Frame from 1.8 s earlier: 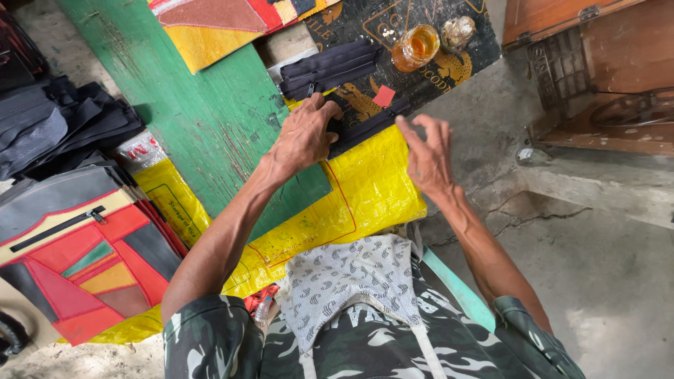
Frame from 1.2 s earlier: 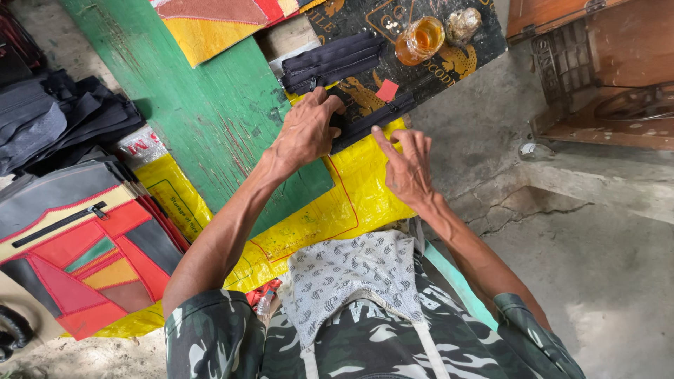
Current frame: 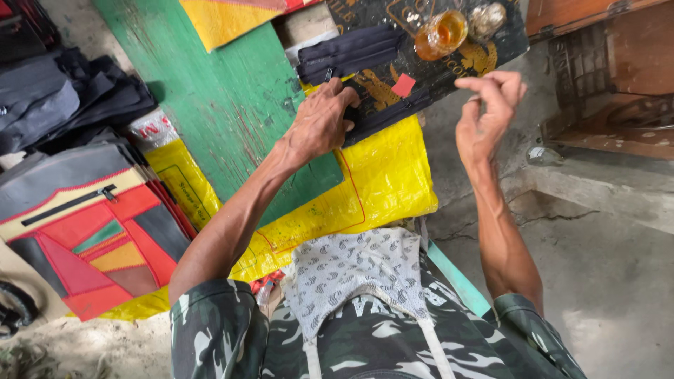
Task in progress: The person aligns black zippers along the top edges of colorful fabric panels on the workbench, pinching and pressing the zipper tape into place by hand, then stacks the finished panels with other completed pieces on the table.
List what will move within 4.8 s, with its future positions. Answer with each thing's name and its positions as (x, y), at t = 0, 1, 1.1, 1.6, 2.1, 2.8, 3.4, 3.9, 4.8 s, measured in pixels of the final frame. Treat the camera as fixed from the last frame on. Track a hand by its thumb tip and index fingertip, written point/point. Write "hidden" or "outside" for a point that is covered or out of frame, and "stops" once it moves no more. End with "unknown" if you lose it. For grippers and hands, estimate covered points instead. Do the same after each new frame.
left hand: (350, 128)/(353, 103) (343, 134)/(346, 125) (343, 133)/(347, 125) (340, 134)/(345, 125) (340, 135)/(344, 126) (345, 131)/(345, 125) (354, 138)/(356, 128) (332, 99)/(338, 76) (352, 141)/(367, 121)
right hand: (466, 108)/(449, 89) (476, 74)/(462, 54) (483, 67)/(464, 49) (488, 44)/(465, 44) (418, 140)/(416, 113) (382, 164)/(373, 146) (387, 128)/(374, 85) (400, 108)/(444, 55) (421, 101)/(458, 67)

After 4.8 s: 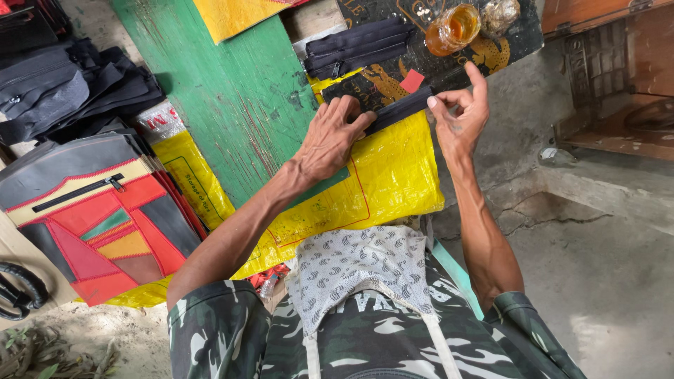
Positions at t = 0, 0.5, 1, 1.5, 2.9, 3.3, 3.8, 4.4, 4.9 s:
left hand: (358, 137)/(374, 117) (350, 137)/(389, 121) (354, 140)/(390, 123) (351, 141)/(390, 123) (348, 138)/(390, 106) (359, 138)/(378, 87) (356, 132)/(366, 74) (340, 101)/(335, 51) (345, 113)/(345, 60)
right hand: (430, 98)/(469, 63) (431, 100)/(464, 64) (461, 84)/(496, 60) (481, 56)/(459, 34) (437, 132)/(435, 107) (432, 130)/(430, 104) (410, 143)/(406, 116) (383, 162)/(370, 132) (384, 165)/(373, 133)

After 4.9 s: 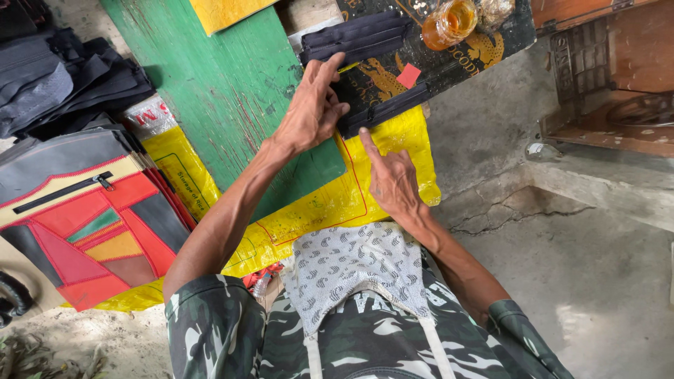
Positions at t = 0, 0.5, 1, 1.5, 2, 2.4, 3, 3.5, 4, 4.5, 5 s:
left hand: (341, 108)/(341, 53) (343, 119)/(349, 58) stops
right hand: (380, 161)/(369, 128) (377, 160)/(365, 128) (372, 162)/(358, 134) (372, 163)/(359, 130) (396, 151)/(384, 136) (484, 47)/(466, 37) (442, 111)/(429, 93) (442, 118)/(432, 98) (442, 125)/(428, 104) (432, 131)/(418, 101) (415, 139)/(396, 111)

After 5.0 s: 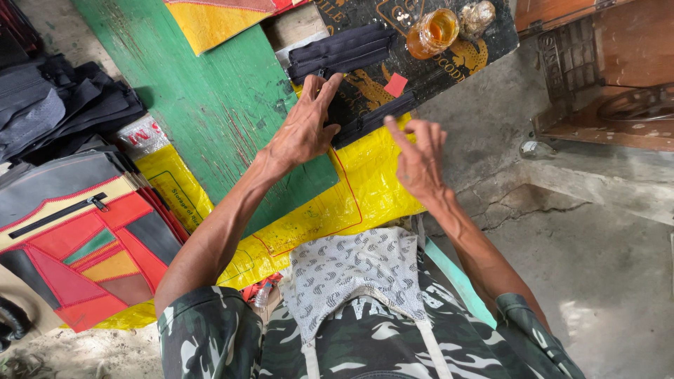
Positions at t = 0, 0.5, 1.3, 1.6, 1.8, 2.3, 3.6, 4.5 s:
black zipper: (374, 119) (373, 120) (374, 120) (372, 121) (357, 129) (351, 130) outside hidden
left hand: (334, 132)/(338, 74) (334, 132)/(338, 71) (335, 131)/(338, 72) (335, 132)/(342, 78) (336, 133)/(344, 82) (336, 128)/(342, 77) (261, 107)/(246, 75) (250, 87)/(232, 61)
right hand: (406, 145)/(386, 119) (379, 159)/(357, 136) (370, 169)/(348, 144) (382, 141)/(377, 115) (364, 130)/(356, 103) (366, 127)/(338, 109) outside outside

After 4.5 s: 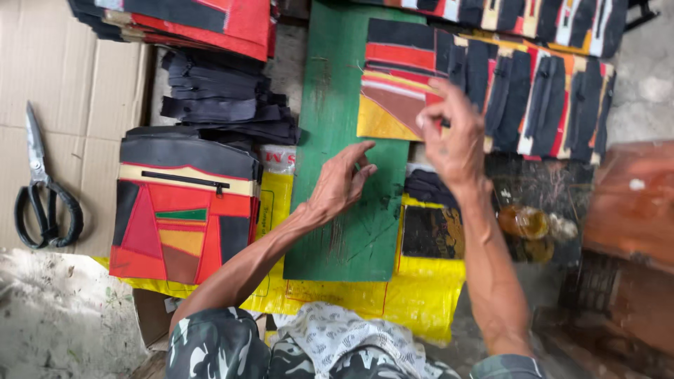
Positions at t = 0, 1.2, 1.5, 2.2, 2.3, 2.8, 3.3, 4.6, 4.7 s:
black zipper: hidden (453, 189) (460, 196) (466, 247) (464, 247) (463, 248) (447, 248) stops
left hand: (371, 171)/(372, 148) (423, 188)/(423, 169) (454, 204)/(456, 193) (462, 247)/(455, 240) (458, 247)/(451, 240) (460, 249)/(451, 242) (418, 247)/(410, 241) (414, 249)/(401, 243) (414, 249)/(401, 243)
right hand: (429, 117)/(435, 92) (457, 204)/(492, 175) (461, 212)/(497, 190) (490, 284)/(525, 280) (487, 280)/(521, 274) (481, 274)/(511, 265) (475, 262)/(510, 260) (452, 252)/(505, 255) (449, 252)/(504, 254)

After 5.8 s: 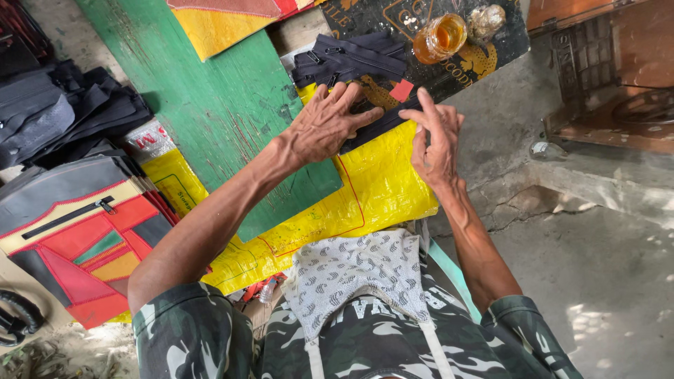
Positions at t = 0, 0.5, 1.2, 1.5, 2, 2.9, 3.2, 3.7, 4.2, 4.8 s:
right hand: (423, 123)/(426, 90) (474, 57)/(449, 35) (478, 75)/(459, 44) (512, 100)/(506, 81) (426, 158)/(432, 107) (418, 159)/(411, 114) (399, 165)/(385, 128) (394, 167)/(378, 134) (379, 179)/(359, 144) (379, 177)/(358, 143)

